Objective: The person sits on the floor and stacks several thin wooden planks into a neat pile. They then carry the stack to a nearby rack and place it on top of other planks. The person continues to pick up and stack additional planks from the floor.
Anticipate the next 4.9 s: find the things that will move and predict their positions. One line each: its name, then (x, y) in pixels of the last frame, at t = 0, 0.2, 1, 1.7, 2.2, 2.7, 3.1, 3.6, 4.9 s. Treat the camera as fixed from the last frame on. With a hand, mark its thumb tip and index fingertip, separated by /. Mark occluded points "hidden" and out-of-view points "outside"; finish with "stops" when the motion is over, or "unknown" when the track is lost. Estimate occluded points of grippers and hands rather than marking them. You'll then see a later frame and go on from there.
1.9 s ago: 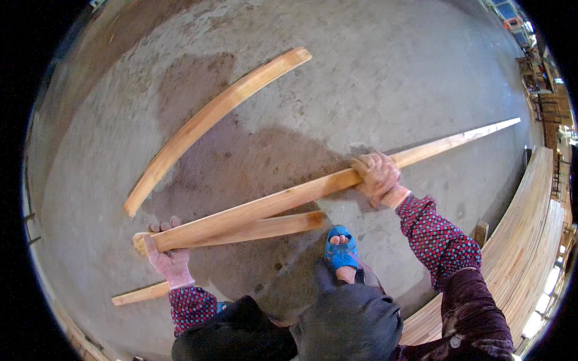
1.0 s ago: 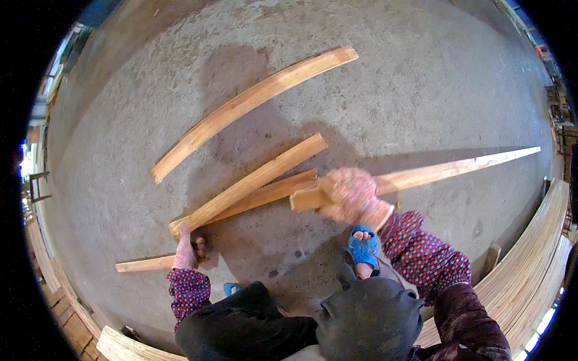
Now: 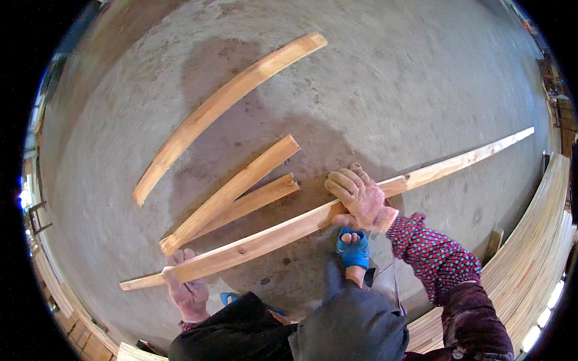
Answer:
long finger-jointed wooden plank: (348, 204) (369, 198) (454, 166) (454, 166) (454, 166) (454, 166) (454, 166) (454, 166) (449, 175)
wooden plank piece: (246, 205) (246, 205) (246, 205) (232, 222) (221, 208) (245, 207) (243, 200) (243, 198) (246, 207)
wooden plank piece: (230, 192) (230, 192) (230, 192) (225, 205) (233, 206) (228, 196) (208, 200) (168, 229) (197, 144)
left hand: (169, 271)/(179, 264) (176, 255)/(185, 246) (190, 265)/(201, 267) (202, 240)/(198, 212) (201, 257)/(206, 239) (230, 225)/(212, 189) (221, 214)/(198, 189) (167, 259)/(146, 246) (246, 260)/(246, 239)
right hand: (337, 212)/(335, 181) (362, 208)/(362, 186) (293, 198)/(286, 180) (265, 231)/(272, 176) (248, 188)/(255, 152) (270, 200)/(259, 180) (264, 198)/(249, 188) (261, 190)/(253, 176) (411, 194)/(406, 173)

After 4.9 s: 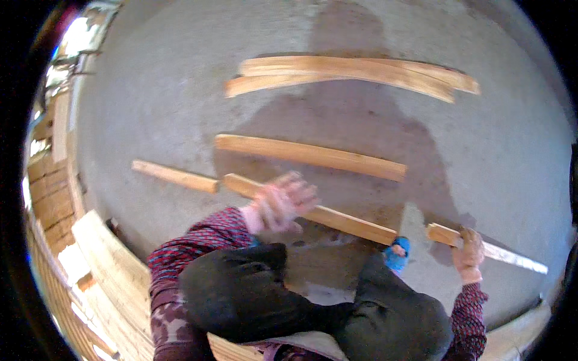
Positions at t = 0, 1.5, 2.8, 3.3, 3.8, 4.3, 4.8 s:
long finger-jointed wooden plank: (488, 250) (451, 231) (467, 239) (484, 248) (475, 234) (486, 225) (500, 241)
left hand: (298, 212)/(313, 194) (241, 177)/(248, 183) (246, 170)/(267, 163) (274, 172)/(280, 149) (286, 160)/(284, 161) (241, 184)/(246, 155) (211, 160)/(216, 155)
right hand: (453, 245)/(461, 226) (411, 203)/(433, 178) (255, 184)/(276, 144) (479, 212)/(500, 198) (472, 201)/(492, 186) (459, 195)/(474, 178) (460, 230)/(472, 213)

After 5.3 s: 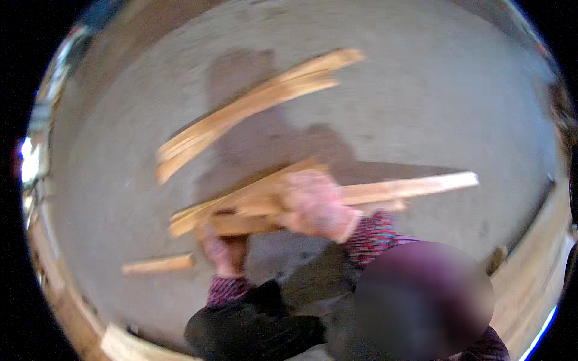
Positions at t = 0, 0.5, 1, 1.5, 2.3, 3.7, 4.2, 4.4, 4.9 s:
long finger-jointed wooden plank: (379, 191) (370, 199) (415, 167) (367, 211) (354, 183) (271, 118) (238, 144) stops
wide pale wooden plank: (253, 97) (253, 97) (253, 97) (253, 97) (253, 97) (258, 96) (244, 108) stops
wooden plank piece: (244, 108) (244, 108) (244, 108) (244, 108) (244, 108) (251, 117) (234, 134) stops
knotted wooden plank piece: (358, 220) (358, 220) (358, 220) (358, 220) (358, 220) (358, 220) (308, 261) (307, 263) (249, 219)
wooden plank piece: (298, 217) (293, 223) (304, 226) (304, 226) (299, 201) (268, 127) (247, 144) stops
short narrow wooden plank: (159, 264) (159, 264) (159, 264) (159, 264) (159, 264) (159, 264) (176, 281) (179, 282) (231, 277)
left hand: (200, 229)/(218, 209) (216, 226)/(228, 212) (246, 254)/(244, 263) (257, 253)/(252, 217) (225, 244)/(220, 221) (231, 154)/(214, 114) (181, 274)/(179, 277) (188, 271)/(187, 273) (282, 264)/(280, 262)
right hand: (280, 216)/(282, 190) (311, 225)/(308, 196) (385, 173)/(384, 158) (266, 237)/(268, 232) (310, 204)/(304, 193) (275, 139)/(249, 99) (318, 273)/(304, 258) (319, 273)/(302, 258) (271, 235)/(260, 212)

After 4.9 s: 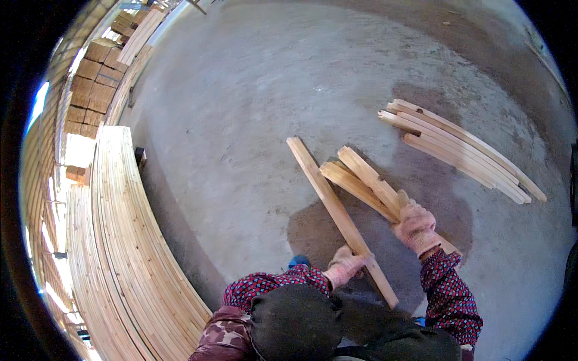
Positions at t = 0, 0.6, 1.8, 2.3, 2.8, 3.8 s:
long finger-jointed wooden plank: (456, 153) (456, 153) (438, 170) (452, 184) (459, 305) hidden
wide pale wooden plank: (474, 142) (474, 142) (461, 166) (474, 204) (445, 350) (522, 337)
wooden plank piece: (384, 200) (384, 199) (376, 174) (328, 130) (487, 187) hidden
wooden plank piece: (462, 145) (462, 145) (448, 162) (463, 184) (462, 312) hidden
wooden plank piece: (384, 208) (372, 203) (366, 187) (315, 138) (464, 183) hidden
knotted wooden plank piece: (397, 200) (381, 194) (369, 186) (321, 152) (452, 196) (565, 255)
wooden plank piece: (449, 160) (449, 160) (430, 174) (439, 184) (454, 293) hidden
short narrow wooden plank: (343, 221) (376, 207) (369, 176) (323, 117) (499, 178) hidden
left hand: (374, 255)/(368, 253) (393, 253)/(399, 239) (368, 195)/(385, 178) (296, 157)/(288, 143) (510, 154)/(504, 130) unknown
right hand: (394, 227)/(405, 205) (391, 224)/(405, 199) (448, 196)/(463, 161) (444, 203)/(462, 199) (452, 308)/(448, 316) (523, 337)/(509, 343)

